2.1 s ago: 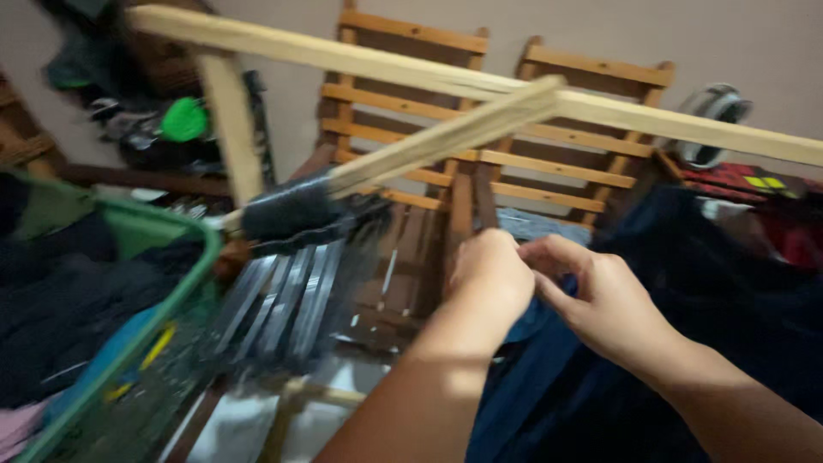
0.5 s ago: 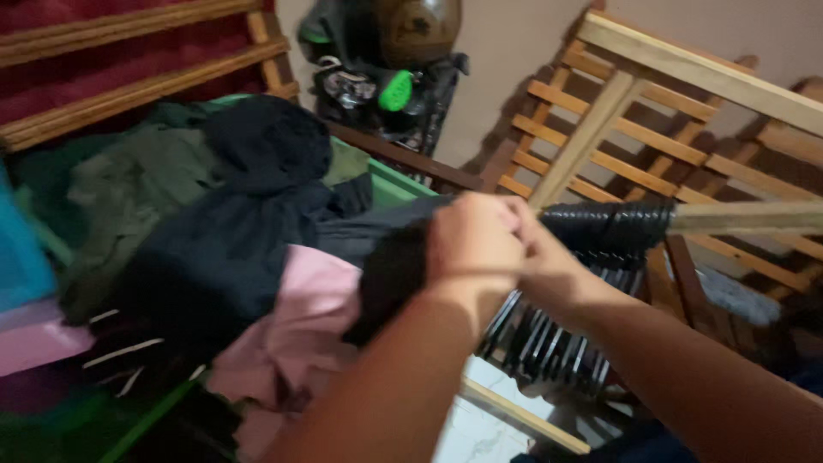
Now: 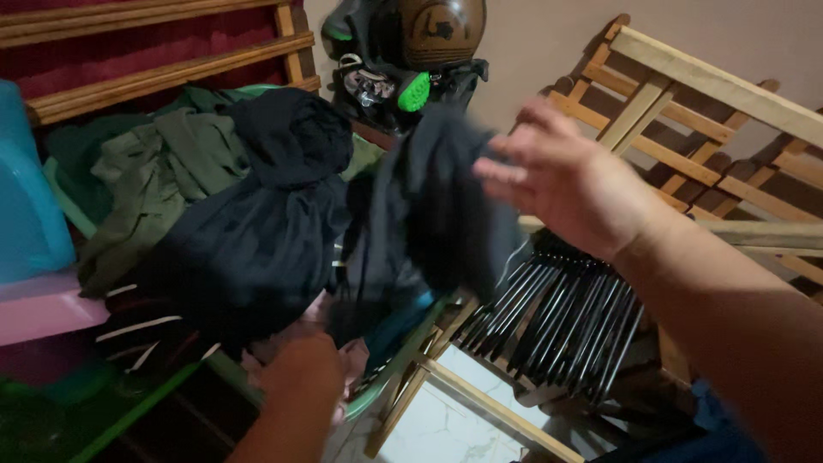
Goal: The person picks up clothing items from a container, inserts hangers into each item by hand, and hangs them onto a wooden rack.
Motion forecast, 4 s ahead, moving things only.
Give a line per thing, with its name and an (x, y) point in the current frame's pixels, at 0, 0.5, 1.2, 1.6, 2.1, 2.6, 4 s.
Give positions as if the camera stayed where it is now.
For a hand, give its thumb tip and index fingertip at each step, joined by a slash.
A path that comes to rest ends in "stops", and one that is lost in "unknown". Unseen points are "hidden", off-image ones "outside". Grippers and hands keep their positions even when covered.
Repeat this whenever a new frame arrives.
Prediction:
pink lace-trimmed top: (309, 350) (428, 256) (437, 222) (608, 181) (629, 191) (697, 265) outside
dark gray garment with white piping: (431, 212) (675, 277) stops
left hand: (340, 358)/(318, 328) (449, 193)/(438, 196) (379, 135)/(366, 141) (596, 137)/(579, 31) (511, 27)/(489, 33) (675, 111)/(616, 105) outside
right hand: (524, 143)/(515, 115) (464, 239)/(443, 215) (547, 181)/(545, 128) (616, 137)/(578, 134) outside outside outside

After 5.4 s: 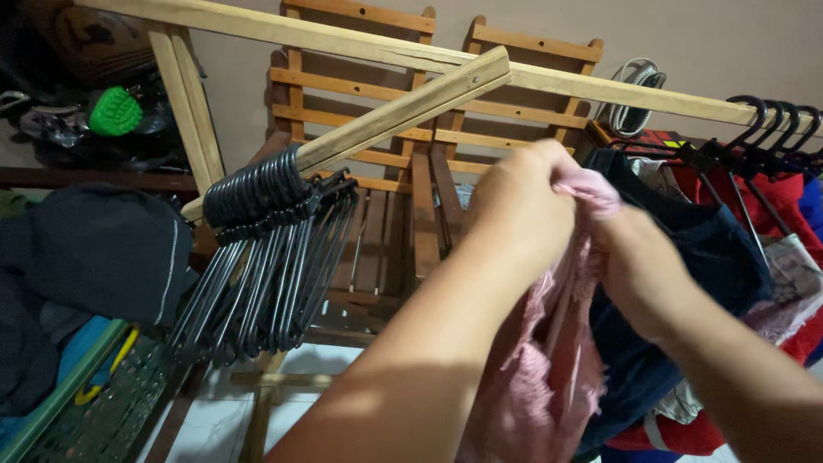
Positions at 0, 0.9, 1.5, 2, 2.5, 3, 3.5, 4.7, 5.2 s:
pink lace-trimmed top: (547, 334) (508, 295) (503, 311) (479, 293) (496, 286) (499, 316) (503, 318) (573, 301) (570, 292)
black plastic hanger: hidden hidden hidden hidden (329, 242) (423, 226) (428, 320) (487, 194) (624, 122)
left hand: (564, 188)/(568, 179) (386, 166)/(371, 160) (519, 179)/(501, 191) (318, 238)/(307, 227) (332, 268)/(323, 251) (425, 264)/(414, 255) (456, 262)/(462, 271) (482, 247)/(472, 233) (600, 173)/(593, 154)
right hand: (586, 205)/(552, 203) (613, 209)/(589, 193) (515, 267)/(490, 256) (538, 198)/(517, 189) (554, 213)/(528, 203) (536, 246)/(514, 234) (557, 250)/(534, 237) (717, 130)/(711, 141) (592, 232)/(579, 194)

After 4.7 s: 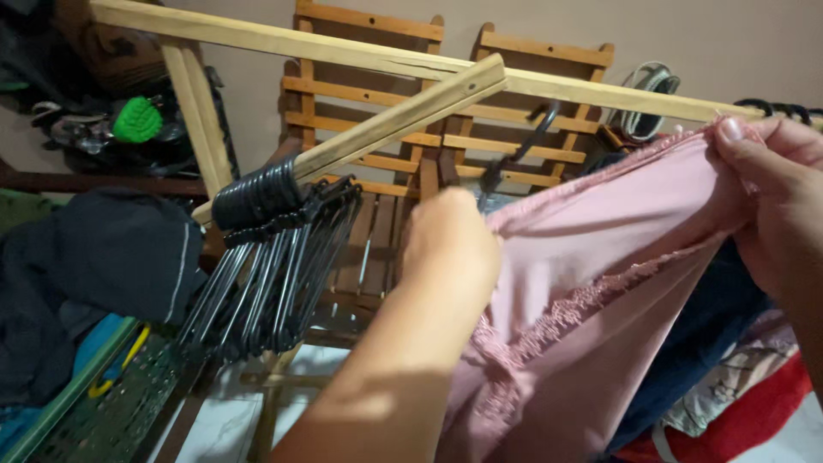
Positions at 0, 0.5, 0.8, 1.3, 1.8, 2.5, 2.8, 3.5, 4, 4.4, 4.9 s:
pink lace-trimmed top: (579, 302) (574, 293) (555, 296) (548, 325) (600, 318) (600, 288) (610, 255) (496, 246) (477, 277) (429, 254) (465, 245)
black plastic hanger: (492, 193) (629, 121) (544, 90) (554, 120) (609, 216) (549, 236) (513, 187) (616, 196) (608, 192) (544, 177) (613, 214)
left hand: (487, 246)/(478, 232) (605, 173)/(597, 153) (503, 114)/(506, 129) (548, 129)/(511, 147) (602, 196)/(576, 230) (554, 258)/(542, 287) (535, 203)/(542, 229) (669, 226)/(647, 223) (713, 222)/(664, 223) (620, 197)/(579, 193) (620, 257)/(607, 239)
right hand: (732, 130)/(725, 140) (599, 232)/(586, 194) (639, 219)/(649, 181) (622, 218)/(607, 202) (650, 238)/(629, 215) (637, 194)/(629, 155) (664, 201)/(653, 142) (612, 302)/(623, 251) (619, 366)/(616, 343) (630, 325)/(612, 285) (705, 269)/(658, 184)

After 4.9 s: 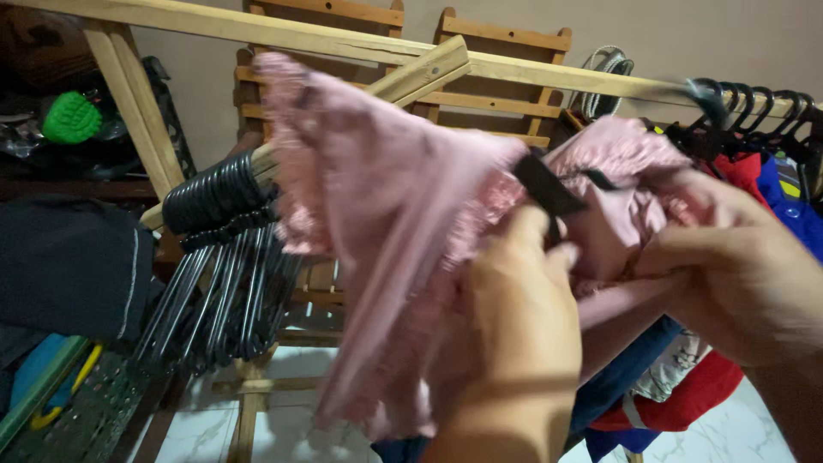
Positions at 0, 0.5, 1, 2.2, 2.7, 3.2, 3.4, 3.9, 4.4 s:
pink lace-trimmed top: (418, 244) (449, 273) (415, 261) (533, 260) (565, 306) (558, 317) (542, 324) (514, 257) (533, 237)
black plastic hanger: (553, 206) (572, 190) (637, 182) (657, 180) (654, 187) (632, 205) (611, 220) (542, 134) (532, 115)
left hand: (562, 246)/(550, 230) (591, 237)/(587, 213) (572, 183)/(565, 169) (401, 91)/(394, 103) (533, 173)/(521, 139) (511, 171)/(485, 165) (504, 203)/(498, 206) (449, 170)/(438, 173) (433, 151)/(425, 157)
right hand: (635, 252)/(592, 176) (621, 258)/(607, 166) (651, 236)/(645, 155) (717, 186)/(689, 191) (702, 184)/(661, 166) (673, 203)/(648, 187) (642, 218)/(630, 206) (619, 235)/(581, 186) (684, 178)/(697, 158)

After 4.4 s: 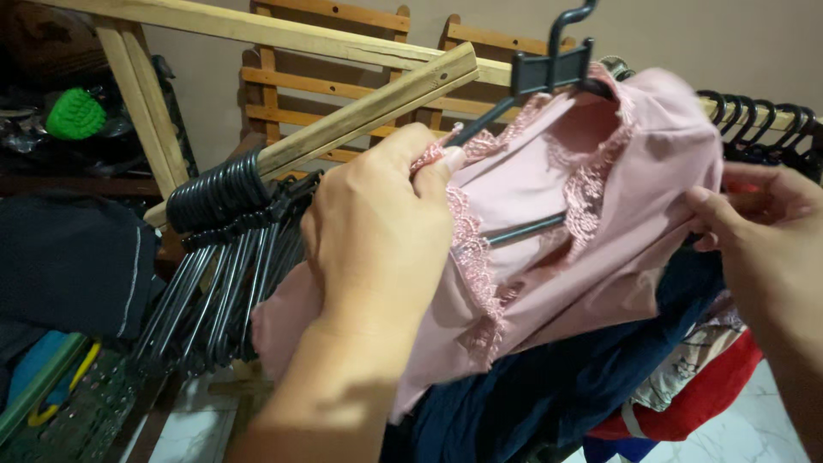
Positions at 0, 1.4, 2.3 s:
pink lace-trimmed top: (540, 244) (534, 290) (492, 300)
black plastic hanger: (547, 122) (589, 176) (518, 164)
left hand: (446, 154)/(437, 160) (482, 194)/(480, 192) (421, 183)/(406, 181)
right hand: (692, 191)/(706, 172) (674, 193)/(670, 187) (702, 253)/(689, 212)

